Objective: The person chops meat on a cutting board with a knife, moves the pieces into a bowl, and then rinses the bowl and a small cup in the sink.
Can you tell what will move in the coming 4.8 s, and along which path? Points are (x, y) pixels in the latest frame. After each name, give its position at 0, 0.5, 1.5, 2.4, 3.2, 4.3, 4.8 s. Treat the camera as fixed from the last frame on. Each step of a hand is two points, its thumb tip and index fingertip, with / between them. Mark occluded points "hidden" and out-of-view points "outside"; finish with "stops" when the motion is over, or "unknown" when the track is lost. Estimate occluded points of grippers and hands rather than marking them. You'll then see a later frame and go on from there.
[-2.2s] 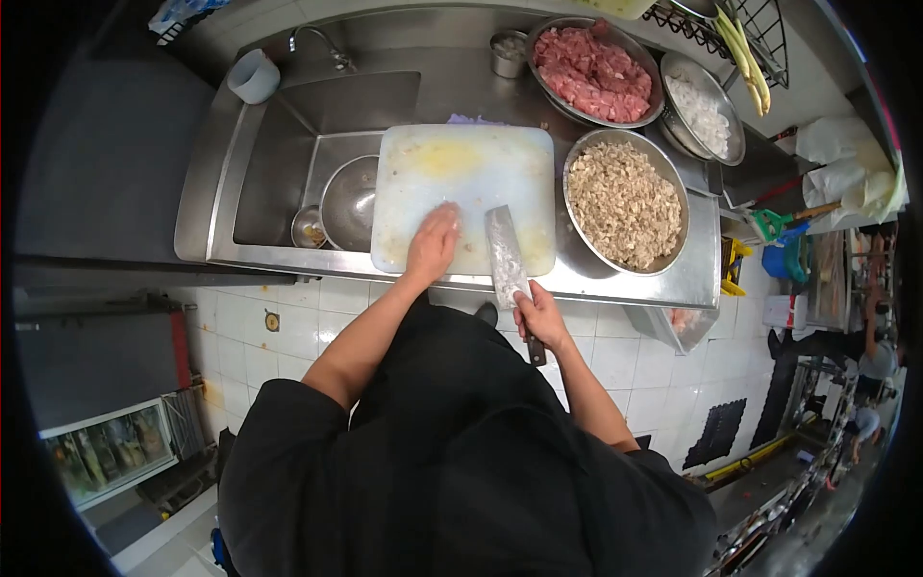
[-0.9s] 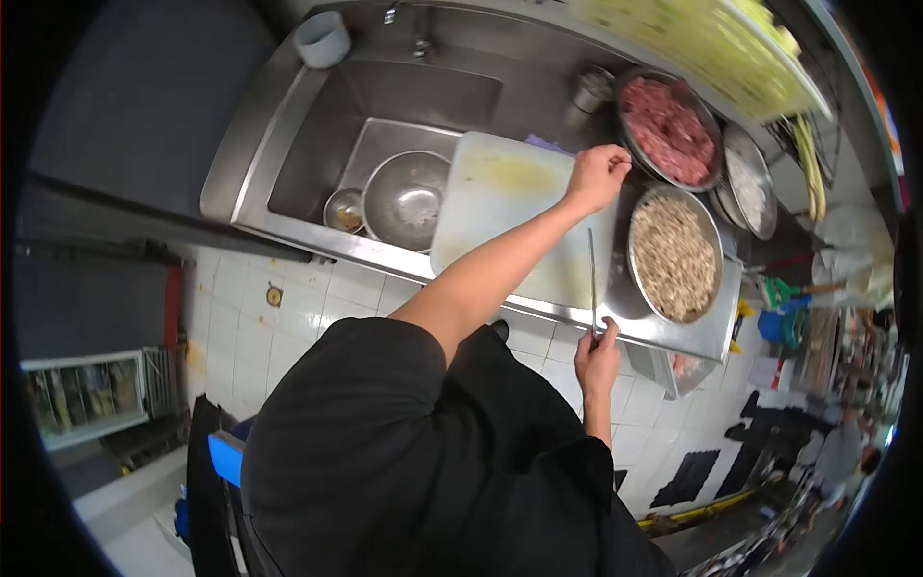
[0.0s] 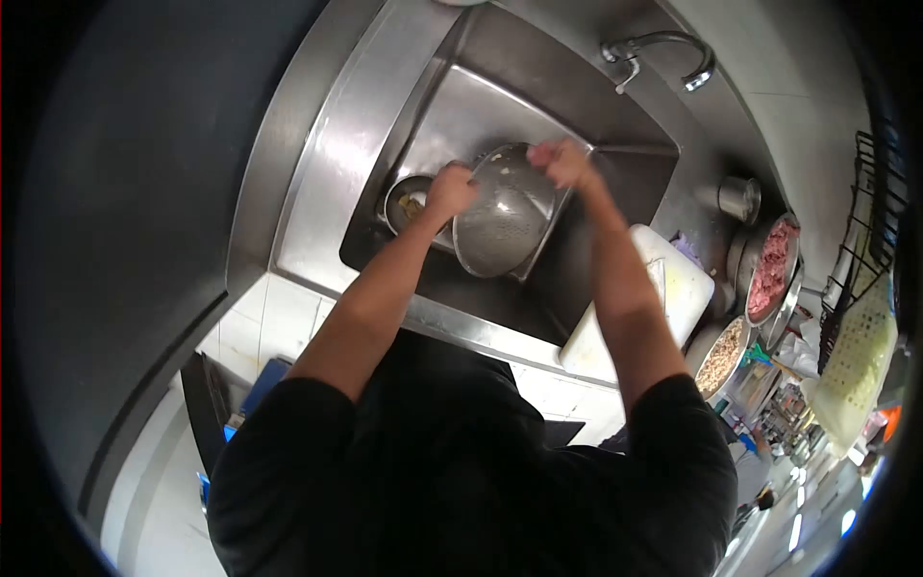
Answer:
large steel mixing bowl: (505, 211) (527, 191) (570, 179) (588, 201) (588, 249) (579, 192) (537, 146)
left hand: (477, 182)/(471, 177) (449, 171)/(447, 166) (638, 97)/(632, 90) (525, 236)/(524, 235) (732, 362)/(730, 355) (544, 133)/(537, 122) (561, 106)/(558, 105)
right hand: (538, 153)/(535, 154) (594, 128)/(613, 121) (637, 212)/(639, 185) (656, 262)/(660, 237) (611, 269)/(624, 252) (613, 289)/(651, 274) (628, 110)/(622, 104)

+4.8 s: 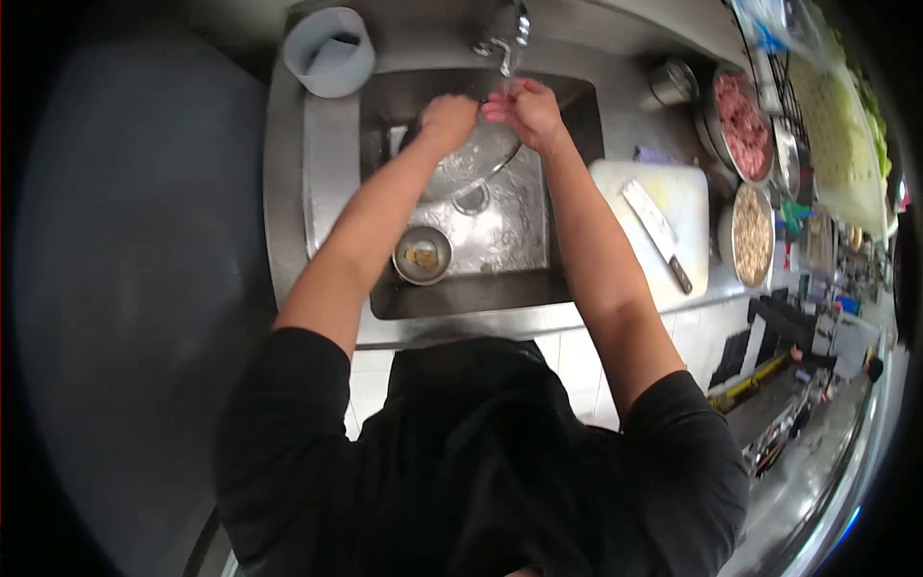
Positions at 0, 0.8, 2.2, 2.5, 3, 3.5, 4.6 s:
large steel mixing bowl: (469, 156) (457, 185) (458, 178) (475, 188) (454, 177) (476, 181) (542, 173)
dark scouring pad: hidden (326, 62) (479, 238) (483, 151) (459, 226) (473, 150) hidden
left hand: (464, 116)/(464, 115) (429, 231)/(425, 215) (430, 216)/(408, 191) (446, 225)/(427, 205) (435, 224)/(421, 214) (451, 224)/(434, 209) (500, 117)/(500, 111)
right hand: (506, 85)/(502, 83) (320, 44)/(321, 44) (473, 237)/(470, 234) (471, 157)/(469, 151) (456, 223)/(456, 223) (450, 182)/(445, 178) (575, 147)/(591, 122)

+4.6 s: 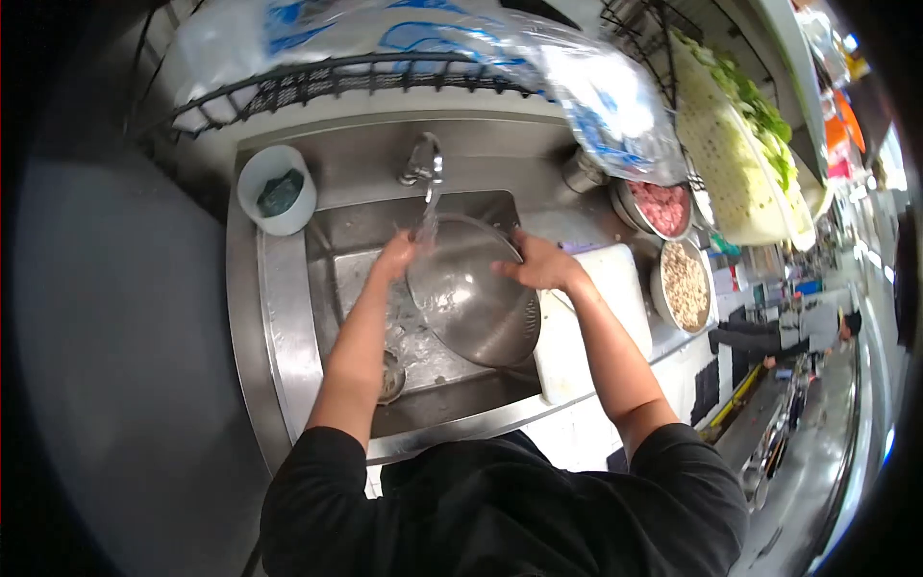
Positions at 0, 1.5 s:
large steel mixing bowl: (473, 291) (443, 268)
left hand: (431, 243)/(431, 236) (429, 240)/(452, 224)
right hand: (495, 268)/(508, 239) (487, 290)/(510, 250)

